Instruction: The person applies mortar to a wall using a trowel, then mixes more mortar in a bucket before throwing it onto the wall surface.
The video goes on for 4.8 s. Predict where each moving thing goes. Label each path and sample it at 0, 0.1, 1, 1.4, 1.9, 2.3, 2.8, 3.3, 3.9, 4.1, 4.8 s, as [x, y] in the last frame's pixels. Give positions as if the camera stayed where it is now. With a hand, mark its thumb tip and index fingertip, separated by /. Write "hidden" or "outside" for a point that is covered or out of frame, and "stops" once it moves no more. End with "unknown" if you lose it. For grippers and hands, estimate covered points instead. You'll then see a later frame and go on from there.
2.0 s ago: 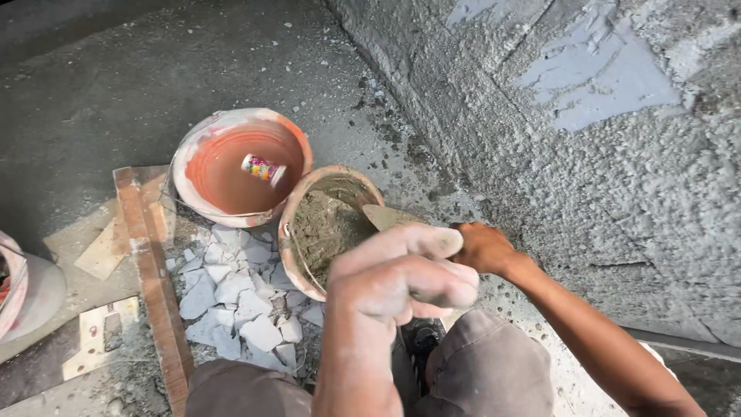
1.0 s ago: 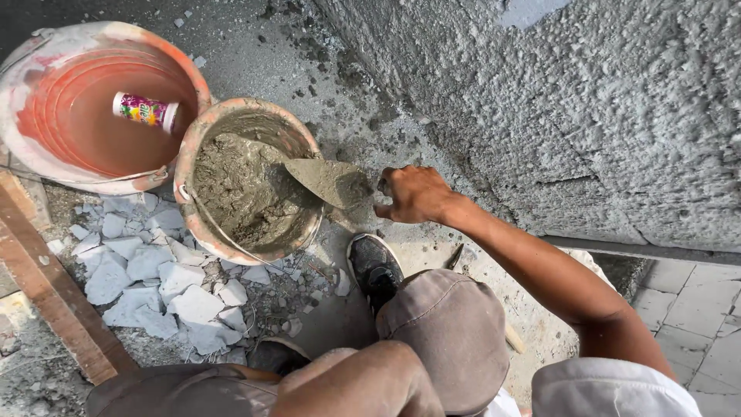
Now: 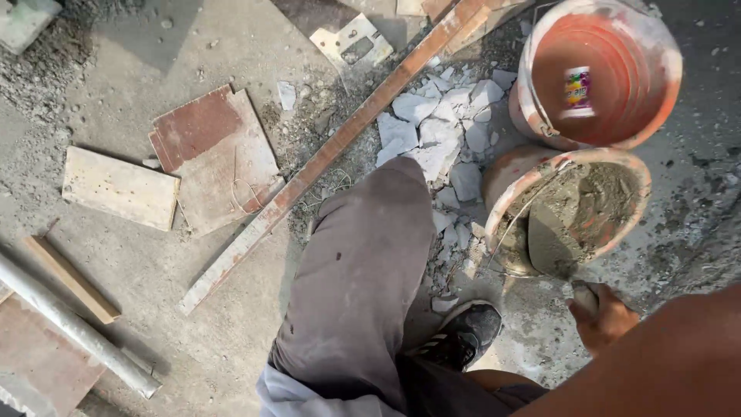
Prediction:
steel trowel with wooden handle: [558, 253] [540, 228] [571, 128] [532, 140] [517, 156] [516, 158] [553, 164] [721, 145] [554, 154] [480, 164] [635, 136]
small orange mortar bucket: [565, 211] [565, 211] [584, 89] [562, 85] [554, 98] [577, 97] [522, 104] [510, 117] [532, 85] [538, 78] [518, 98]
right hand: [574, 299]/[591, 289] [585, 286]/[602, 273] [594, 151]/[602, 153] [541, 164]/[544, 162] [525, 186]/[527, 192] [524, 196]/[530, 205] [565, 212]/[579, 212] [728, 196]/[709, 202] [572, 195]/[574, 198] [503, 201]/[507, 210] [667, 190]/[646, 202]

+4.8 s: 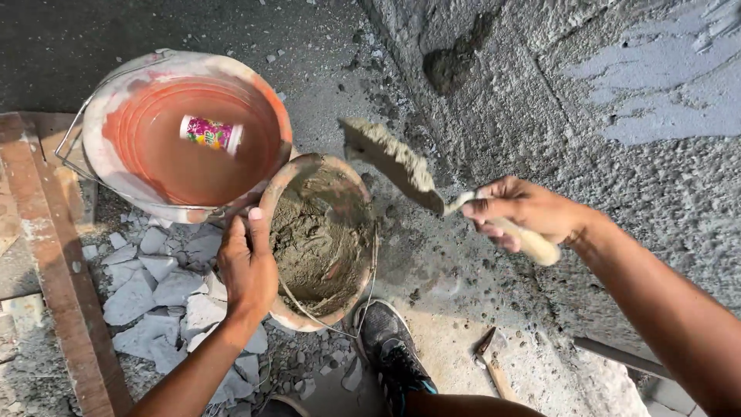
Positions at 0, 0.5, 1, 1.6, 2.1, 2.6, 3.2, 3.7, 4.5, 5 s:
steel trowel with wooden handle: [415, 181] [415, 208] [343, 293] [374, 230] [457, 102] [334, 286] [365, 263] [552, 119] [307, 279] [322, 264]
small orange mortar bucket: [317, 241] [298, 258] [303, 251] [310, 242] [293, 244] [299, 249] [285, 272] [282, 273] [254, 257] [245, 250]
left hand: [257, 211]/[259, 207] [272, 232]/[259, 223] [274, 232]/[267, 225] [244, 221]/[259, 217] [259, 226]/[251, 232] [275, 231]/[267, 228] [216, 247]/[224, 241] [253, 241]/[239, 236] [185, 232]/[202, 222] [150, 219]/[185, 210]
right hand: [477, 207]/[474, 221] [489, 227]/[496, 212] [387, 295]/[391, 289] [426, 259]/[424, 264] [510, 160]/[532, 165] [370, 303]/[378, 290] [431, 285]/[443, 291] [606, 183]/[607, 199] [351, 303]/[357, 284] [402, 291]/[415, 298]

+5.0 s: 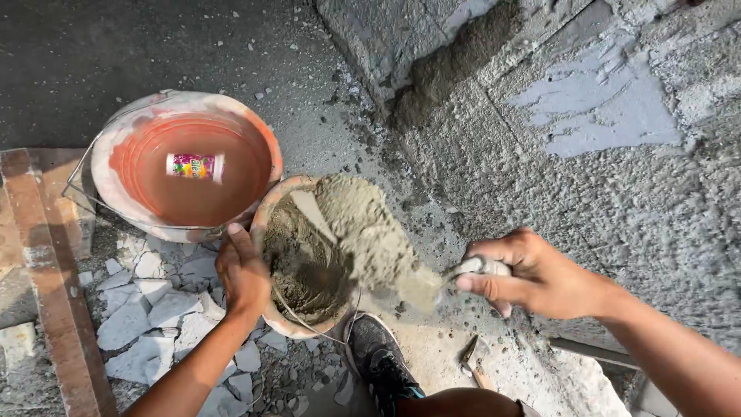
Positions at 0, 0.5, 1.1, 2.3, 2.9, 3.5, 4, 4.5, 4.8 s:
steel trowel with wooden handle: [391, 259] [356, 282] [328, 300] hidden [315, 293] [293, 305] [279, 305] [281, 270] [282, 259]
small orange mortar bucket: [306, 257] [304, 257] [294, 272] [274, 271] [275, 279] [256, 287] [229, 280] [232, 272] [214, 293]
left hand: [235, 225]/[253, 222] [265, 226]/[255, 229] [291, 248]/[279, 244] [235, 238]/[228, 243] [252, 255]/[245, 253] [195, 257]/[204, 250] [153, 227]/[181, 236] [177, 234]/[173, 230] [187, 263]/[182, 259]

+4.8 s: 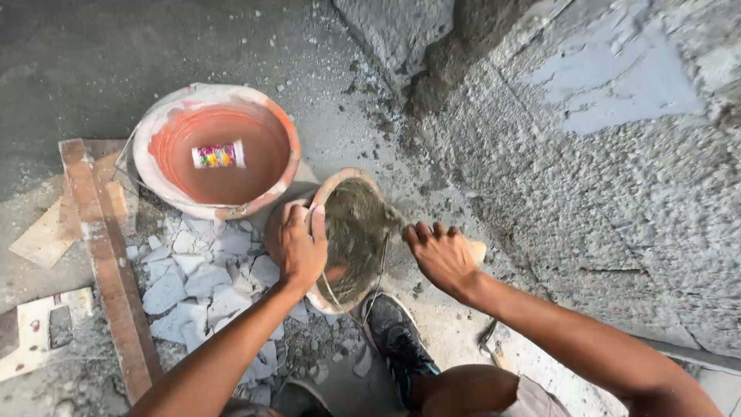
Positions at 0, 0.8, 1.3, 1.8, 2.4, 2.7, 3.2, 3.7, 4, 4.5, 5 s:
steel trowel with wooden handle: [391, 218] [409, 212] [467, 108] outside outside outside outside [372, 207] [346, 294] [391, 280] [616, 141]
small orange mortar bucket: [338, 240] [347, 213] [354, 208] [356, 207] [360, 207] [365, 212] [358, 222] [332, 224] [329, 238] [348, 246] [342, 255]
left hand: [320, 209]/[312, 208] [297, 174]/[301, 174] [301, 171]/[302, 171] [305, 168]/[307, 170] [308, 167]/[311, 172] [319, 171]/[317, 177] [329, 181]/[317, 186] [325, 193]/[316, 191] [334, 215]/[327, 215] [299, 209]/[306, 211] [314, 218]/[303, 217]
right hand: [420, 248]/[419, 233] [454, 249]/[468, 242] outside/[677, 24] outside outside outside [639, 58]/[620, 97] [407, 237]/[395, 219] [372, 299]/[379, 292] [453, 292]/[466, 289] [635, 210]/[631, 225]

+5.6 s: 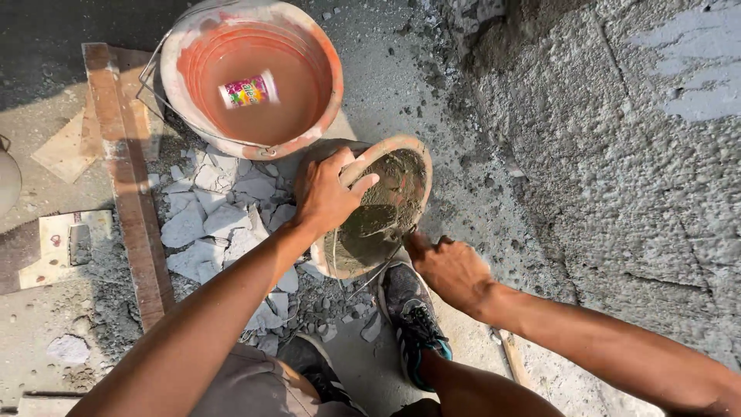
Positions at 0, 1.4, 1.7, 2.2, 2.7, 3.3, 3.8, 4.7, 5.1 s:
steel trowel with wooden handle: [380, 225] [480, 193] [464, 114] [417, 180] [443, 137] outside outside outside [419, 161]
small orange mortar bucket: [370, 205] [429, 200] [425, 129] [420, 64] [322, 90] [326, 105] [338, 121] [337, 105] [336, 104]
left hand: [376, 176]/[352, 164] [383, 170]/[385, 147] [364, 166]/[371, 138] [366, 127]/[368, 129] [287, 143]/[268, 129] [289, 151]/[262, 112] [295, 157]/[277, 138] [299, 159]/[281, 125] [307, 152]/[294, 143]
right hand: [434, 252]/[409, 229] [529, 263]/[536, 231] [524, 197]/[527, 149] [453, 216]/[461, 179] [533, 186]/[549, 158] outside outside outside [496, 202]/[502, 180]

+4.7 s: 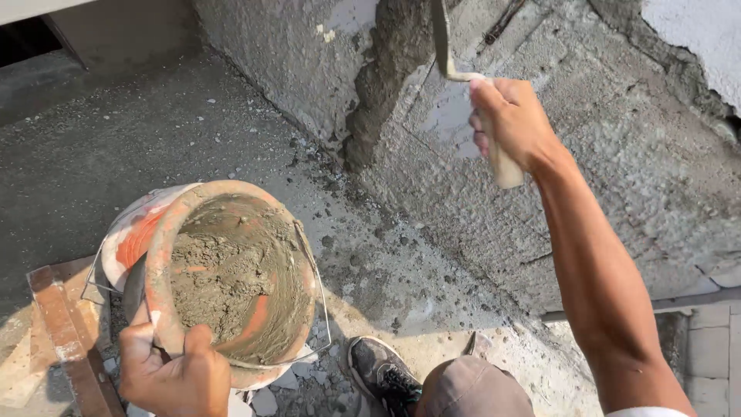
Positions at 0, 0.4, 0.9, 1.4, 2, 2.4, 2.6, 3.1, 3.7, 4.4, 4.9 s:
steel trowel with wooden handle: [448, 60] [314, 296] [345, 265] [287, 333] [439, 146] [562, 133] [468, 74] outside [510, 49] [499, 249] [352, 253]
small orange mortar bucket: [227, 284] [226, 284] [238, 275] [244, 286] [225, 273] [239, 277] [240, 285] [239, 286] [242, 292] [257, 288] [244, 286]
left hand: [205, 334]/[184, 315] [211, 326]/[198, 323] [208, 361]/[194, 356] [226, 334]/[213, 335] [188, 316]/[170, 314] [202, 322]/[178, 305] [205, 325]/[184, 311] [208, 326]/[189, 310] [217, 332]/[198, 326] [223, 326]/[205, 317] [221, 319]/[209, 305]
right hand: [468, 144]/[466, 169] [383, 304]/[381, 286] [395, 318]/[393, 290] [337, 359]/[345, 332] [532, 167]/[528, 203] [606, 174]/[599, 208] [522, 74]/[554, 111] outside/[657, 5] [602, 78]/[638, 75] [528, 284]/[523, 300] [406, 315]/[399, 293]

